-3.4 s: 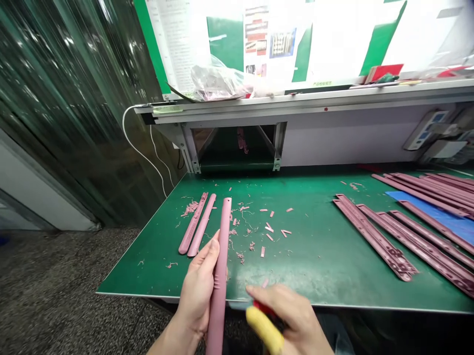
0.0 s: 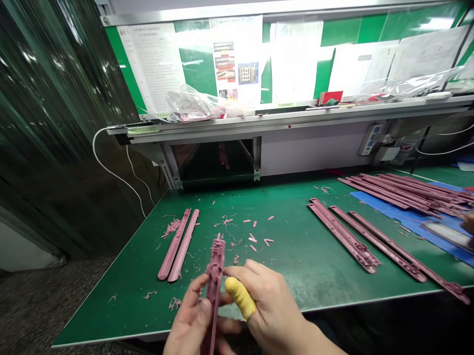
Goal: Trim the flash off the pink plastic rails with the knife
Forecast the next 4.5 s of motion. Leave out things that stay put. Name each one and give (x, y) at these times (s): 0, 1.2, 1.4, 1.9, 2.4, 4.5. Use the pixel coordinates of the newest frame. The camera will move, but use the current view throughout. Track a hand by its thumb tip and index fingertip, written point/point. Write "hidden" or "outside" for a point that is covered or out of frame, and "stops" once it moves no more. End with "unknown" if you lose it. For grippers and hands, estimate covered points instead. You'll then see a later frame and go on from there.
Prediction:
red-handled knife: hidden outside (258, 349) outside (243, 341) (276, 275)
pink plastic rail: hidden outside outside (113, 298) (169, 292) (215, 296)
right hand: (233, 286)/(229, 286) outside (229, 354)/outside outside outside (262, 292)/(253, 299)

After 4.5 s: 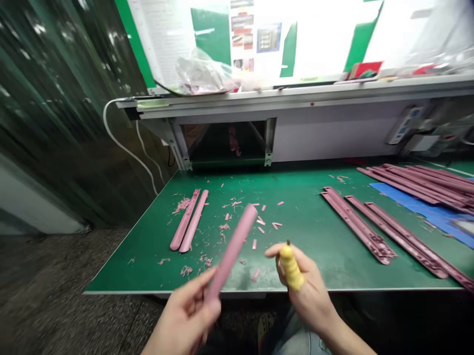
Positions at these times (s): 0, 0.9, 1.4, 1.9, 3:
red-handled knife: (288, 254) outside outside (238, 329) (304, 275)
pink plastic rail: (224, 268) (210, 271) (214, 273) (218, 261) (278, 238)
left hand: (214, 277)/(215, 261) (210, 246)/(219, 238) (212, 249)/(224, 235) (227, 244)/(222, 231) unknown
right hand: (273, 268)/(262, 274) outside/(227, 347) outside (243, 336)/(233, 312) (267, 269)/(263, 267)

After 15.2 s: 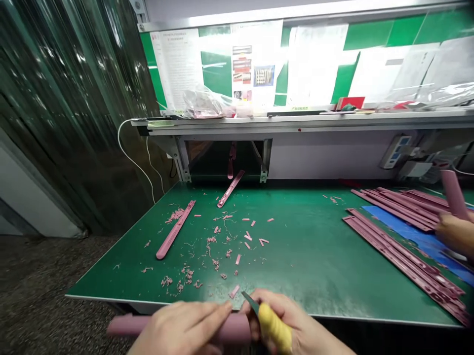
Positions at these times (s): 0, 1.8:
red-handled knife: (256, 307) (241, 331)
pink plastic rail: (181, 327) (198, 339)
right hand: (254, 323)/(255, 339) (239, 332)/(249, 330)

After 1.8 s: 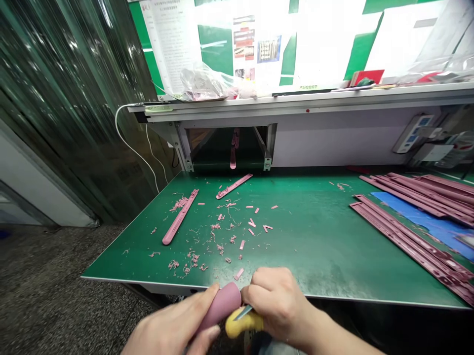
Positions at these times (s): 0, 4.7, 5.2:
red-handled knife: (246, 311) (247, 240) (232, 281)
pink plastic rail: (204, 318) (361, 236) (361, 236)
pink plastic rail: (234, 152) hidden (221, 284)
right hand: (244, 311)/(254, 309) (234, 253)/(240, 248) (224, 282)/(238, 289)

